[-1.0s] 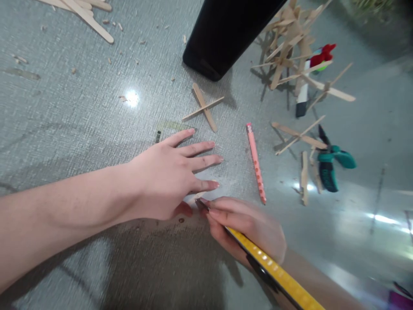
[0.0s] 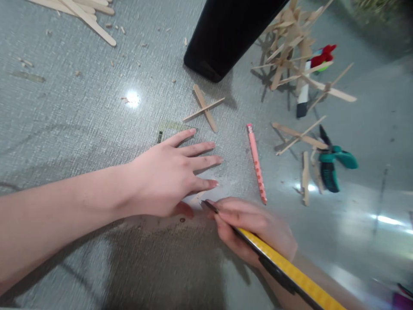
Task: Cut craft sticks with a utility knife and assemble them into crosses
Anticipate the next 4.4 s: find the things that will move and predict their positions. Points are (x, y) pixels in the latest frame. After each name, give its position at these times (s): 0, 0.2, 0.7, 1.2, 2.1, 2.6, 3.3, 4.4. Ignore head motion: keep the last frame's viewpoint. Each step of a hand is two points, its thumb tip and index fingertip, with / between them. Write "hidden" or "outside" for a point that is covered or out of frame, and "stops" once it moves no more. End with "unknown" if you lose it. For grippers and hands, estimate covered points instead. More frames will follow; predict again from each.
yellow and black utility knife: (279, 263) (307, 257) (331, 256) (335, 272) (299, 266) (286, 265) (268, 265) (263, 267)
wooden craft stick: (196, 198) (198, 196) (207, 192) (202, 195) (195, 200) stops
left hand: (195, 213)/(214, 187) (210, 208)/(201, 180) (196, 192)/(192, 198) (184, 205)/(214, 203) (189, 217)/(212, 191) (187, 215)/(213, 191) (193, 210)/(212, 191) (194, 212)/(212, 192)
right hand: (218, 215)/(214, 215) (226, 210)/(231, 207) (237, 206)/(245, 202) (239, 221)/(246, 224) (217, 213)/(215, 219) (214, 213)/(213, 221) (210, 214)/(209, 228) (210, 217)/(202, 221)

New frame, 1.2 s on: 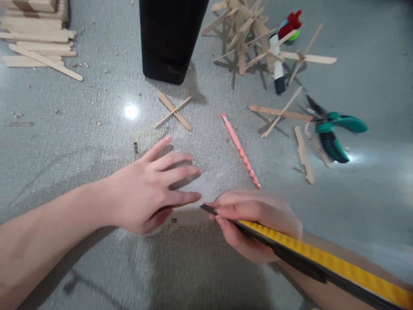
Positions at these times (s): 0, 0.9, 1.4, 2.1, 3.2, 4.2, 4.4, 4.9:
yellow and black utility knife: (300, 253) (269, 252) (257, 253) (246, 255) (237, 257) (238, 256) stops
wooden craft stick: (188, 195) (184, 201) stops
left hand: (171, 208)/(199, 201) (179, 218)/(198, 190) (178, 217)/(200, 190) (183, 211)/(199, 190) stops
right hand: (220, 215)/(215, 218) (200, 210)/(192, 217) (197, 211)/(191, 220) (194, 212)/(194, 226) (194, 216)/(183, 220) (192, 216)/(185, 220) (191, 216)/(184, 222) (192, 216)/(182, 225)

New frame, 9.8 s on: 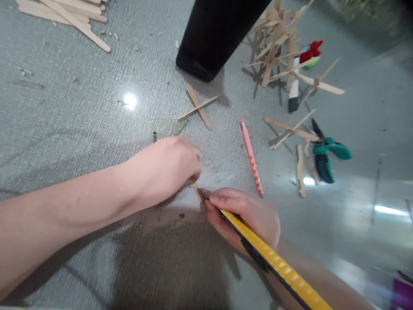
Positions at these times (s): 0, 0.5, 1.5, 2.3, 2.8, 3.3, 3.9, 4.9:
yellow and black utility knife: (266, 254) (289, 264) (279, 254) (258, 258) (248, 258) (326, 230) (312, 237) (277, 230)
wooden craft stick: (195, 189) (197, 190) (200, 177) (203, 178) (204, 180) (205, 193) (193, 190) (192, 196)
left hand: (186, 173)/(187, 188) (192, 178)/(190, 185) (179, 173)/(183, 182) (179, 179)/(187, 182) (185, 180)/(188, 181) (195, 181)/(189, 187) (193, 174)/(189, 186) (184, 180)/(189, 194)
right hand: (211, 204)/(209, 207) (219, 207)/(218, 206) (212, 195)/(208, 194) (207, 197)/(202, 206) (205, 196)/(206, 217) (236, 191)/(244, 191) (219, 201)/(223, 205) (210, 209)/(200, 209)

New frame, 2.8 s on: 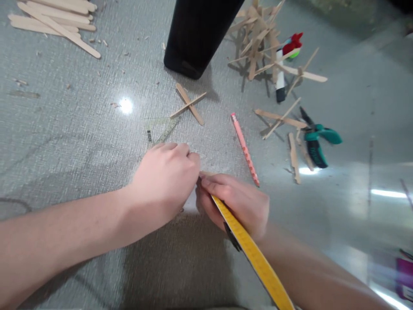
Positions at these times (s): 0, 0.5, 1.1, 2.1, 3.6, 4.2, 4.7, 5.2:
yellow and black utility knife: (245, 242) (313, 208) (302, 216) (269, 211) (263, 231) (259, 235) (257, 237) hidden
wooden craft stick: (200, 174) (201, 186) (190, 184) (189, 191) (197, 186) stops
left hand: (182, 175)/(184, 176) (191, 175)/(186, 182) (188, 168)/(186, 180) (180, 176)/(187, 189) (182, 178)/(189, 190) (183, 178)/(182, 190) (184, 177)/(183, 189) (188, 178)/(185, 190)
right hand: (201, 188)/(204, 208) (231, 181)/(237, 179) (215, 192)/(218, 194) (206, 200)/(196, 200) (212, 197)/(206, 197) (208, 198)/(203, 198) (208, 197)/(203, 198) unknown

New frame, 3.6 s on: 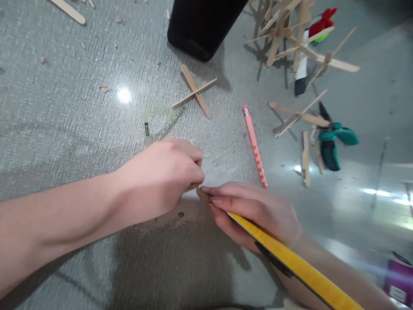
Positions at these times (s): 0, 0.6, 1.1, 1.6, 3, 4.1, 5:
yellow and black utility knife: (281, 253) (276, 257) (272, 258) hidden (279, 250) (276, 247) (308, 254)
wooden craft stick: (199, 189) (199, 190) (199, 190) (199, 190) (206, 173) (208, 171) (211, 167)
left hand: (183, 179)/(190, 192) (183, 179)/(182, 193) (185, 178)/(183, 192) (189, 179)/(185, 192) (197, 178)/(180, 189) (186, 180)/(182, 183) (181, 182)/(181, 186)

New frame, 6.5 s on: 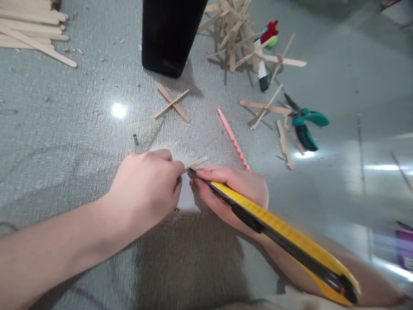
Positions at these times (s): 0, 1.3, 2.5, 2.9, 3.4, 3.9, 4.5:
yellow and black utility knife: (265, 224) (255, 224) (246, 224) (280, 225) (278, 213) (267, 211) (257, 214)
left hand: (172, 177)/(169, 187) (174, 178)/(173, 180) (168, 185)/(173, 181) (169, 178)/(174, 181) (172, 166)/(178, 174) (172, 166)/(178, 174) (171, 169)/(175, 174)
right hand: (199, 180)/(195, 179) (198, 180)/(195, 184) (198, 183)/(197, 189) (208, 185)/(206, 182) (209, 179)/(207, 177) (204, 176)/(200, 174) (203, 177)/(198, 175)

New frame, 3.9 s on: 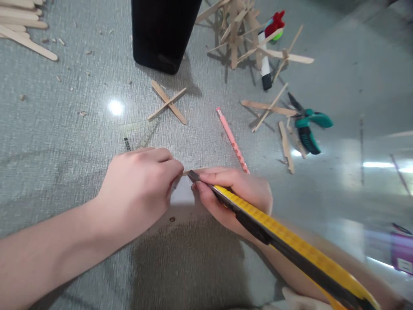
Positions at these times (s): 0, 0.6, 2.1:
yellow and black utility knife: (271, 230) (260, 233) (303, 225)
wooden craft stick: (187, 173) (187, 173) (184, 188)
right hand: (201, 184)/(197, 185) (200, 185)/(194, 186) (206, 191)/(206, 196)

